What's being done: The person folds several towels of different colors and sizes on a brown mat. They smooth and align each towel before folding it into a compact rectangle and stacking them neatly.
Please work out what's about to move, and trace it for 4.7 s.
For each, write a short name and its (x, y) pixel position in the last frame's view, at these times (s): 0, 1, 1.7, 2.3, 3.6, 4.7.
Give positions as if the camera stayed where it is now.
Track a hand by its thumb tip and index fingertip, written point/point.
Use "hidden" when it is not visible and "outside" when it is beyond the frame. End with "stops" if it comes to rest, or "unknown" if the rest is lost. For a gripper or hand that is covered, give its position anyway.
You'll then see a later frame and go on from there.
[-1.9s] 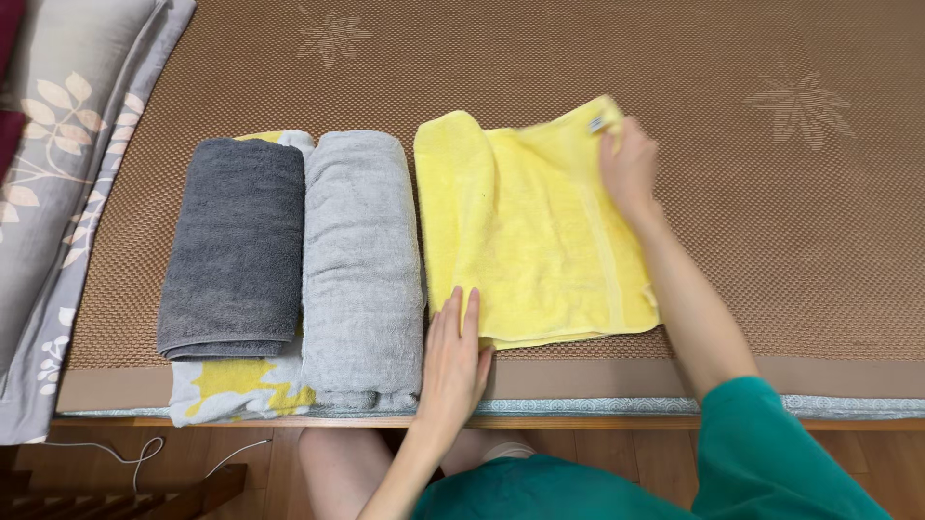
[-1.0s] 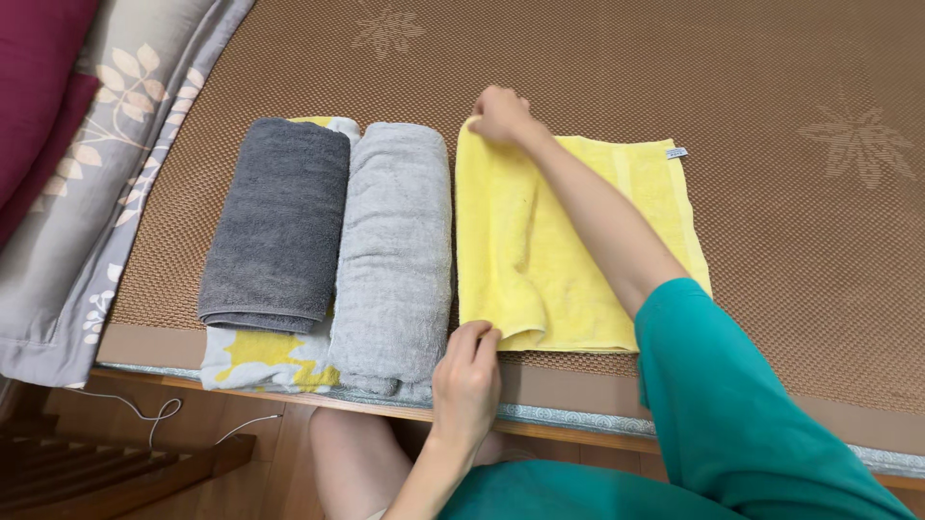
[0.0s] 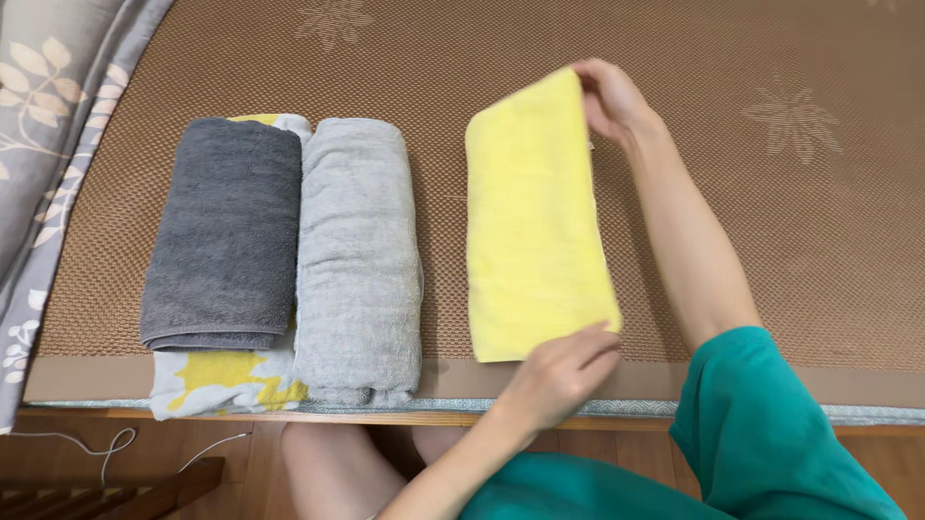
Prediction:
yellow hand towel: (535, 224) (557, 249) (529, 287) (521, 248) (520, 185) (446, 88)
light gray towel: (357, 260) (357, 260) (357, 260) (357, 260) (369, 265) (391, 305)
left hand: (598, 367)/(609, 351) (527, 362)/(548, 321) (493, 397)/(490, 393) (470, 187)/(478, 201) (433, 269)/(431, 232) (395, 449)/(413, 403)
right hand: (565, 70)/(552, 81) (486, 187)/(479, 151) (517, 342)/(492, 302) (564, 255)/(561, 225) (541, 151)/(526, 158) (432, 144)/(422, 112)

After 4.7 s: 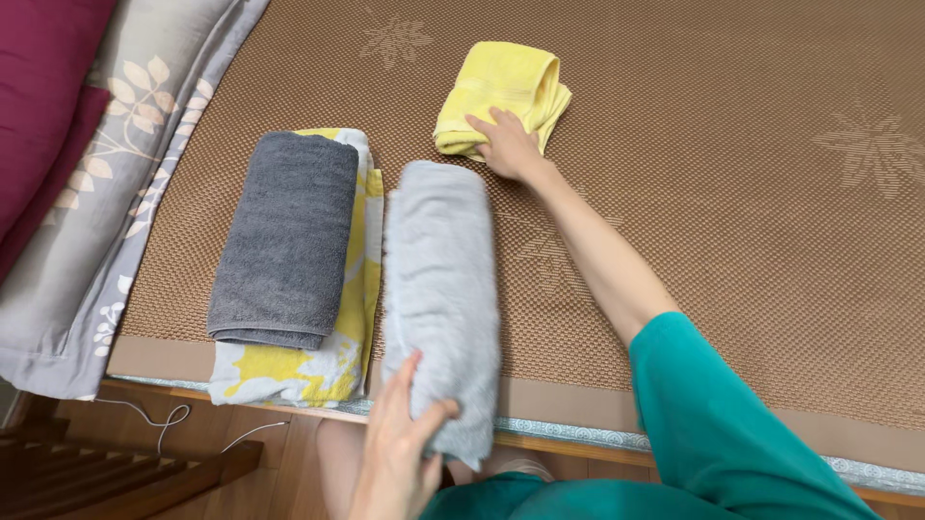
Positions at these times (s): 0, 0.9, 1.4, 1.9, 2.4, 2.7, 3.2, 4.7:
yellow hand towel: (503, 98) (480, 123) stops
light gray towel: (441, 306) (510, 252) (478, 255) (516, 251) (607, 274) (621, 272) (524, 265) (540, 258)
left hand: (428, 448)/(449, 405) (439, 293)/(437, 257) (444, 343)/(457, 330) (437, 311)/(401, 258) (494, 339)/(479, 302) (514, 348)/(536, 303) (295, 310)/(268, 282) (348, 247)/(321, 208)
right hand: (477, 152)/(469, 120) (595, 190)/(588, 173) (544, 283)/(560, 255) (549, 265)/(546, 216) (751, 290)/(823, 251) (688, 287)/(727, 251) (740, 288)/(790, 272) (645, 306)/(634, 276)

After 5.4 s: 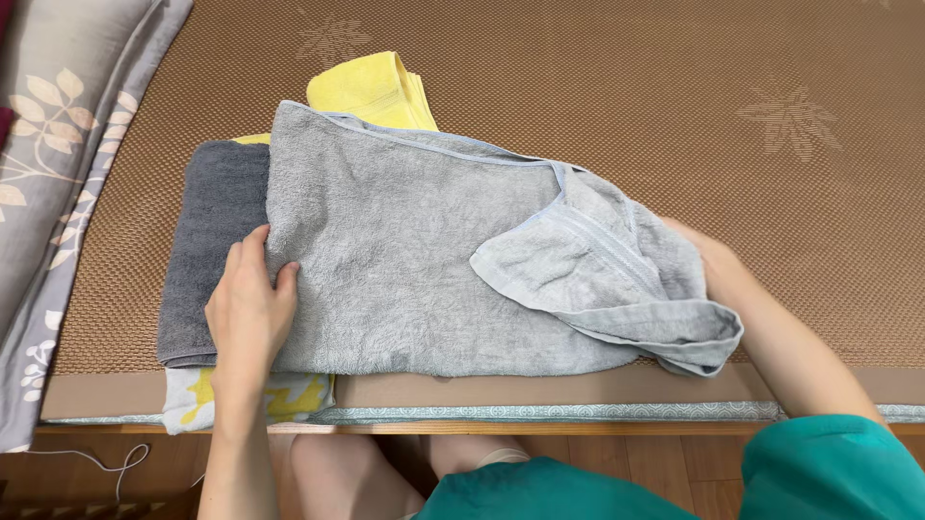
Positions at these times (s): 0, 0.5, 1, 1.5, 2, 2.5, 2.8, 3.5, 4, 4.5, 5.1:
light gray towel: (470, 260) (481, 256) (478, 259) (487, 262) (490, 267) (552, 255) (580, 267) (581, 265) (579, 267) (542, 261) (588, 277)
left hand: (293, 266)/(263, 228) (294, 265)/(262, 227) (290, 268)/(259, 231) (289, 270)/(258, 232) (284, 276)/(249, 247) (526, 281)/(517, 217) (544, 349)/(572, 317) (464, 334)/(429, 284) (465, 283)/(459, 234) (575, 317)/(571, 243) (561, 337)/(553, 289)
right hand: (631, 210)/(610, 230) (700, 175)/(704, 145) (577, 300)/(569, 265) (690, 217)/(718, 182) (602, 268)/(615, 228) (574, 197)/(535, 206) (533, 200)/(534, 181) (469, 249)/(474, 206) (498, 222)/(516, 194) (587, 225)/(557, 224) (636, 247)/(635, 239)

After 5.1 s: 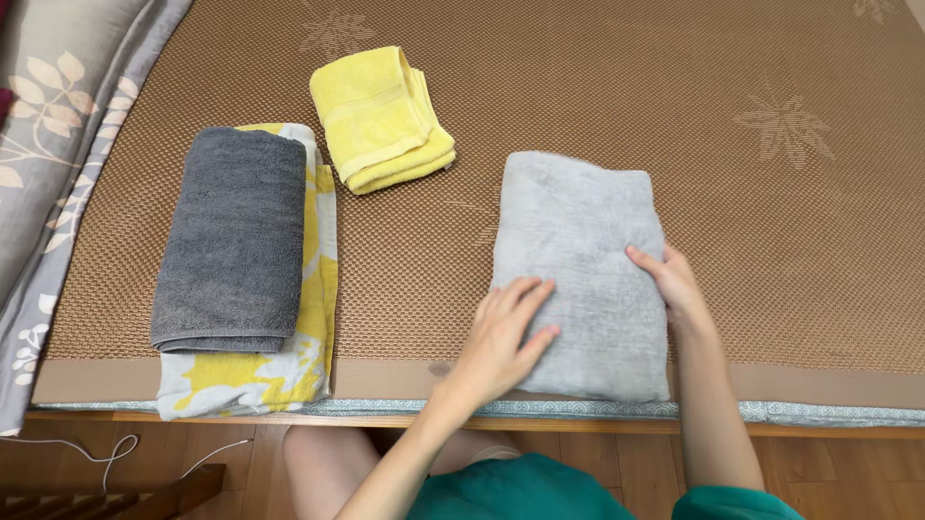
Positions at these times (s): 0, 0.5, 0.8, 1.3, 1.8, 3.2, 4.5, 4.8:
light gray towel: (582, 274) (583, 276) (583, 276) (568, 282) (447, 289) (365, 291) stops
dark gray towel stacked with yellow-and-white patterned towel: (236, 253) (236, 253) (236, 253) (236, 253) (236, 253) (231, 258) (451, 265) (447, 258)
left hand: (554, 331)/(547, 284) (562, 350)/(559, 301) (565, 345)/(563, 296) (523, 314)/(482, 260) (391, 327)/(354, 277) (184, 273)/(151, 254) (422, 261)/(379, 200) (453, 269)/(441, 214)
right hand: (631, 246)/(630, 239) (632, 248)/(675, 218) (584, 253)/(607, 205) (617, 260)/(643, 228) (499, 266)/(527, 219) (305, 248)/(321, 241) (499, 236)/(548, 170) (453, 251)/(452, 192)

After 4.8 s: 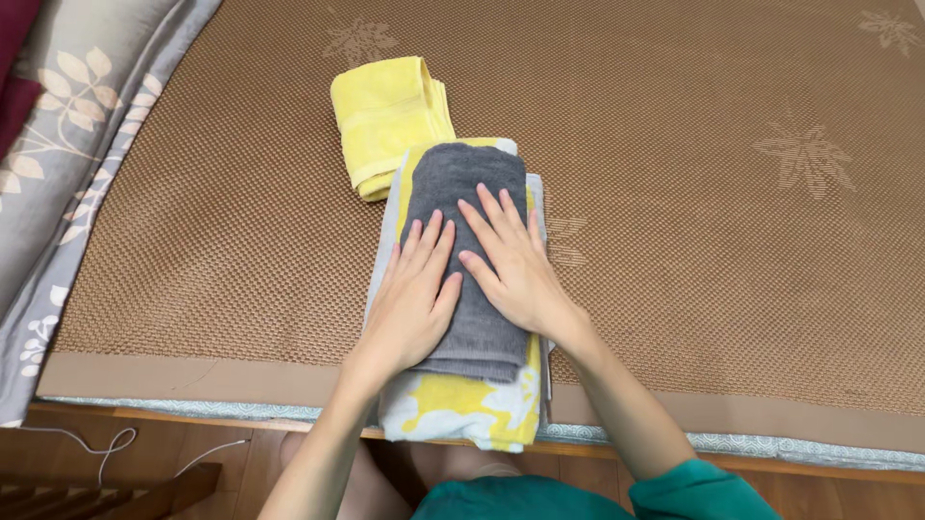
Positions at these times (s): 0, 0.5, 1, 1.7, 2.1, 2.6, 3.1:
yellow hand towel: (387, 118) (387, 118) (379, 108) (450, 68) (469, 215) (462, 220) (462, 220)
left hand: (461, 277)/(451, 222) (373, 200)/(382, 158) (374, 177)/(361, 162) (385, 149)/(371, 93) (409, 329)/(430, 275) (434, 317)/(430, 265) (388, 312)/(389, 241)
right hand: (462, 259)/(463, 201) (464, 261)/(465, 203) (461, 260)/(464, 203) (476, 252)/(469, 206) (553, 232)/(564, 174) (451, 277)/(440, 225) (567, 265)/(548, 194)

